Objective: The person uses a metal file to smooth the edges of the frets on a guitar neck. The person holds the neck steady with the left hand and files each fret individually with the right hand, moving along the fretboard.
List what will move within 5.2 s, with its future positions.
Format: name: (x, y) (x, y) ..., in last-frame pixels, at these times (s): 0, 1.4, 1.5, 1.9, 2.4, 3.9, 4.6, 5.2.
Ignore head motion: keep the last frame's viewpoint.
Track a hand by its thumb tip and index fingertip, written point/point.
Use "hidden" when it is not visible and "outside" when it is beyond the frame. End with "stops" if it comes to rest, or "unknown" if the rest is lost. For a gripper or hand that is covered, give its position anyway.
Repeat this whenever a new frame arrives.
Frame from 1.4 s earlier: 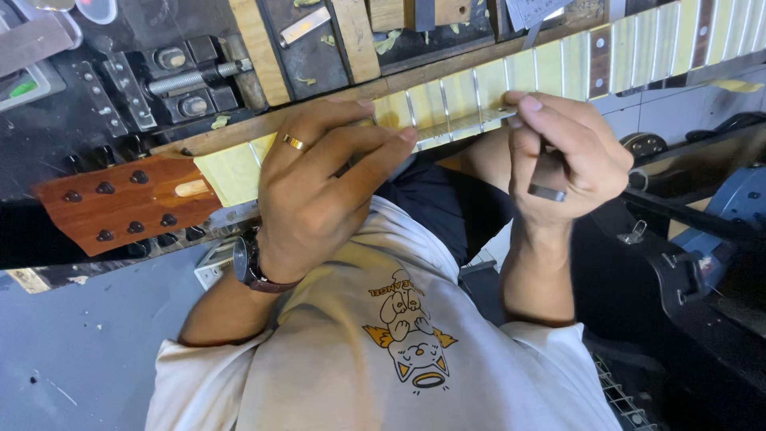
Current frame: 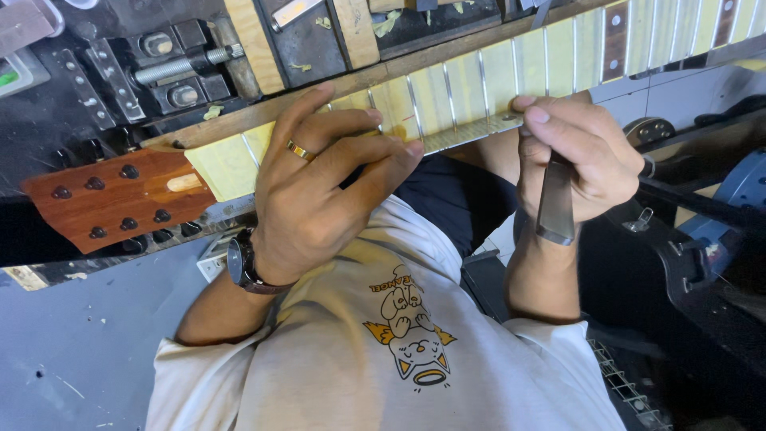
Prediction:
flat metal fret file: (557, 198) (506, 180) (503, 184) (513, 193) (515, 203) (476, 66) (474, 65) (480, 92)
thin steel fret rocker gauge: (469, 132) (423, 122) (423, 123) (425, 131) (430, 136) (404, 76) (401, 75) (404, 84)
left hand: (406, 147)/(409, 155) (349, 135)/(362, 135) (342, 139)/(363, 133) (349, 151)/(369, 141) (361, 152)/(370, 154) (296, 103)/(351, 89) (311, 91)/(352, 84) (331, 94)/(350, 89)
right hand: (531, 128)/(527, 115) (484, 128)/(482, 101) (483, 126)/(484, 100) (488, 130)/(483, 111) (494, 128)/(489, 117) (481, 60)/(477, 61) (482, 45)/(476, 69) (480, 64)/(483, 54)

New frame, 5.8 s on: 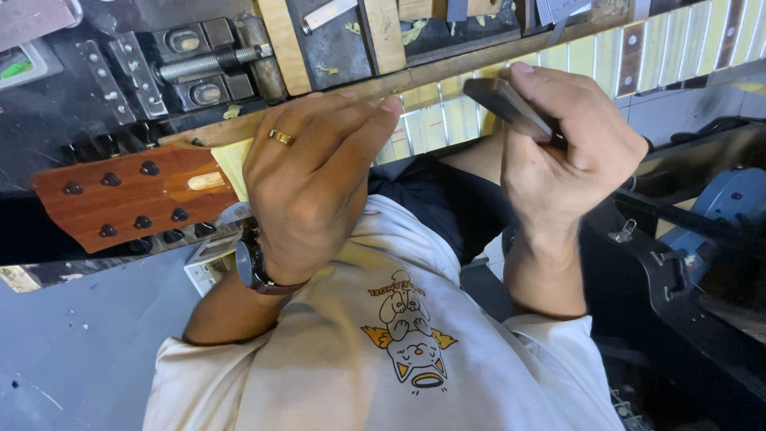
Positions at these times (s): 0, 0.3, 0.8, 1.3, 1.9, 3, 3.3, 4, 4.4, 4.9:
flat metal fret file: (510, 109) (515, 125) (520, 145) (520, 155) (528, 160) (453, 107) (458, 159) (622, 191) (583, 175) (555, 177)
thin steel fret rocker gauge: (443, 102) (448, 109) (459, 119) (460, 121) (462, 135) (427, 178) (428, 175) (461, 137) (453, 113) (456, 113)
left hand: (370, 112)/(395, 109) (363, 128)/(399, 118) (385, 136)/(405, 134) (395, 132)/(403, 132) (381, 146)/(405, 148) (415, 177)/(400, 182) (418, 176)/(409, 180) (405, 135)/(408, 150) (403, 115)/(393, 128) (409, 126)/(407, 124)
right hand: (511, 86)/(514, 76) (510, 93)/(514, 87) (528, 107)/(520, 96) (516, 122)/(517, 105) (521, 115)/(519, 120) (466, 212)/(468, 164) (465, 240)/(470, 205) (504, 123)/(528, 127) (510, 96)/(520, 96) (510, 108)/(512, 101)

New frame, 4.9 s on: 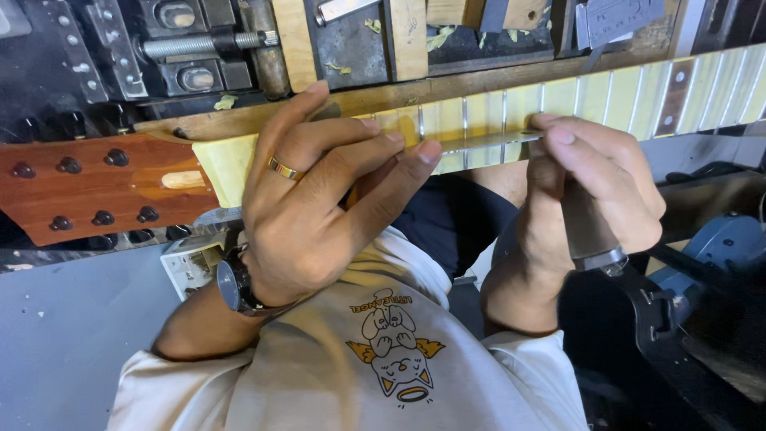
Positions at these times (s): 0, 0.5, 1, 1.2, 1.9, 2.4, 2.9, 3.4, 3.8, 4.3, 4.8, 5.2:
flat metal fret file: (589, 227) (567, 222) (585, 251) (588, 247) (590, 257) (594, 261) (596, 228) (555, 167) (557, 165) (572, 236) (569, 245) (583, 256)
thin steel fret rocker gauge: (485, 142) (487, 143) (484, 157) (486, 160) (484, 168) (486, 174) (493, 149) (491, 123) (490, 128) (493, 169) (486, 175) (487, 179)
left hand: (429, 152)/(429, 150) (429, 150)/(423, 150) (434, 169)/(403, 164) (424, 163)/(427, 166) (422, 172)/(432, 172) (428, 177)/(432, 185) (420, 150)/(437, 154) (419, 124)/(432, 132) (415, 126)/(432, 134) (428, 172)/(438, 177) (416, 187)/(434, 184) (412, 189)/(435, 189)
right hand: (544, 143)/(548, 136) (542, 149)/(547, 138) (541, 156)/(548, 157) (542, 160)/(547, 157) (540, 165)/(549, 172) (544, 170)/(548, 174) (563, 156)/(560, 146) (551, 115)/(561, 113) (565, 125)/(559, 117) (552, 168)/(553, 161) (544, 176)/(551, 166) (540, 173)/(548, 172)

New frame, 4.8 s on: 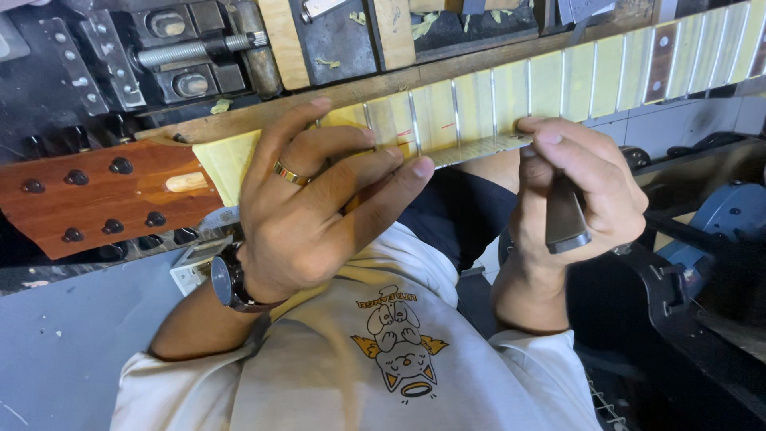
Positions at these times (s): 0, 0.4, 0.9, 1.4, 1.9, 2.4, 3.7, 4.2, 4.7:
flat metal fret file: (565, 213) (579, 223) (569, 227) (625, 223) (484, 188) (469, 137) (618, 222) (593, 236) (580, 241)
thin steel fret rocker gauge: (478, 151) (479, 155) (479, 158) (465, 202) (446, 183) (444, 175) (479, 144) stops
left hand: (409, 167)/(426, 162) (405, 169)/(427, 168) (408, 168)/(432, 171) (395, 177)/(421, 198) (425, 183)/(407, 194) (428, 184)/(412, 185) (413, 150)/(418, 161) (417, 154)/(413, 159) (419, 155)/(412, 159)
right hand: (535, 147)/(541, 137) (531, 146)/(539, 144) (533, 158)/(540, 150) (521, 209)/(558, 178) (483, 263)/(506, 227) (468, 231)/(479, 195) (520, 121)/(548, 132) (522, 129)/(535, 135) (522, 138)/(532, 132)

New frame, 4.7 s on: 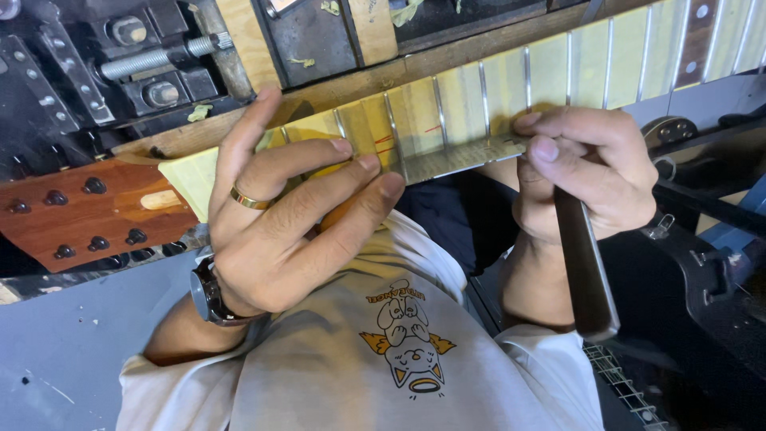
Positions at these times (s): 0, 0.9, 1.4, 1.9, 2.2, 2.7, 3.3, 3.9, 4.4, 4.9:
flat metal fret file: (584, 263) (596, 271) (589, 259) (586, 251) (583, 250) (533, 233) (523, 238) (529, 268) (532, 275) (495, 151)
thin steel fret rocker gauge: (463, 159) (466, 165) (462, 158) (461, 153) (461, 152) (412, 153) (406, 159) (410, 175) (407, 184) (398, 114)
left hand: (397, 173)/(387, 180) (403, 184)/(386, 191) (401, 177)/(379, 184) (401, 170)/(379, 179) (397, 162)/(380, 180) (342, 159)/(339, 181) (334, 168)/(335, 177) (326, 197)/(336, 199) (318, 206)/(335, 206) (267, 130)/(322, 132)
right hand: (520, 144)/(530, 139) (529, 146)/(533, 152) (529, 146)/(532, 144) (527, 141)/(535, 137) (532, 147)/(532, 138) (480, 131)/(485, 128) (483, 143)/(479, 136) (482, 172)/(484, 157) (483, 178)/(489, 164) (488, 95)/(490, 85)

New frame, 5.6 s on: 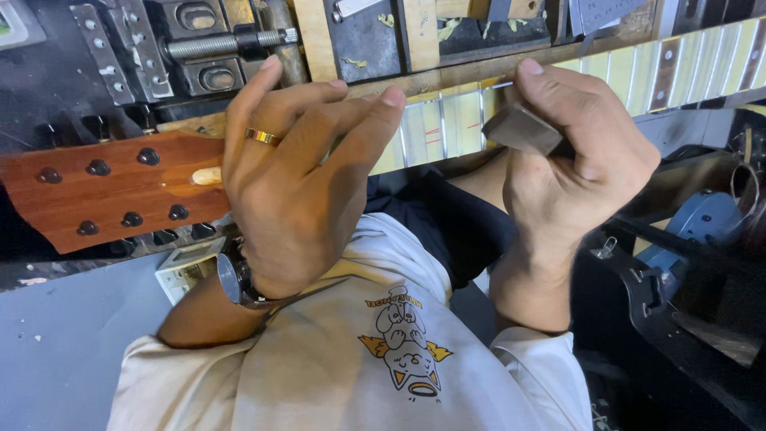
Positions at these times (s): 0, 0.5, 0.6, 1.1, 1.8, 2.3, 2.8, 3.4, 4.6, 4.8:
flat metal fret file: (524, 129) (545, 136) (641, 137) (627, 83) (609, 74) (588, 79) (572, 84) (587, 127) (596, 156) (593, 155)
thin steel fret rocker gauge: (452, 92) (468, 99) (504, 98) (536, 72) (531, 71) (521, 72) (510, 76) (527, 110) (545, 122) (544, 121)
left hand: (373, 99)/(400, 101) (381, 98)/(409, 119) (408, 93)/(446, 107) (418, 82)/(478, 81) (433, 81)/(478, 83) (452, 75)/(480, 82) (463, 80)/(486, 87) (460, 107)/(488, 118) (460, 124)/(492, 129) (462, 122)/(492, 131)
right hand: (527, 93)/(518, 74) (535, 117)/(534, 84) (569, 91)/(584, 82) (593, 71)/(594, 81) (585, 67)/(599, 72) (603, 76)/(593, 59) (600, 86)/(591, 68) (613, 101)/(599, 92) (600, 113)/(597, 104) (599, 134)/(595, 105)

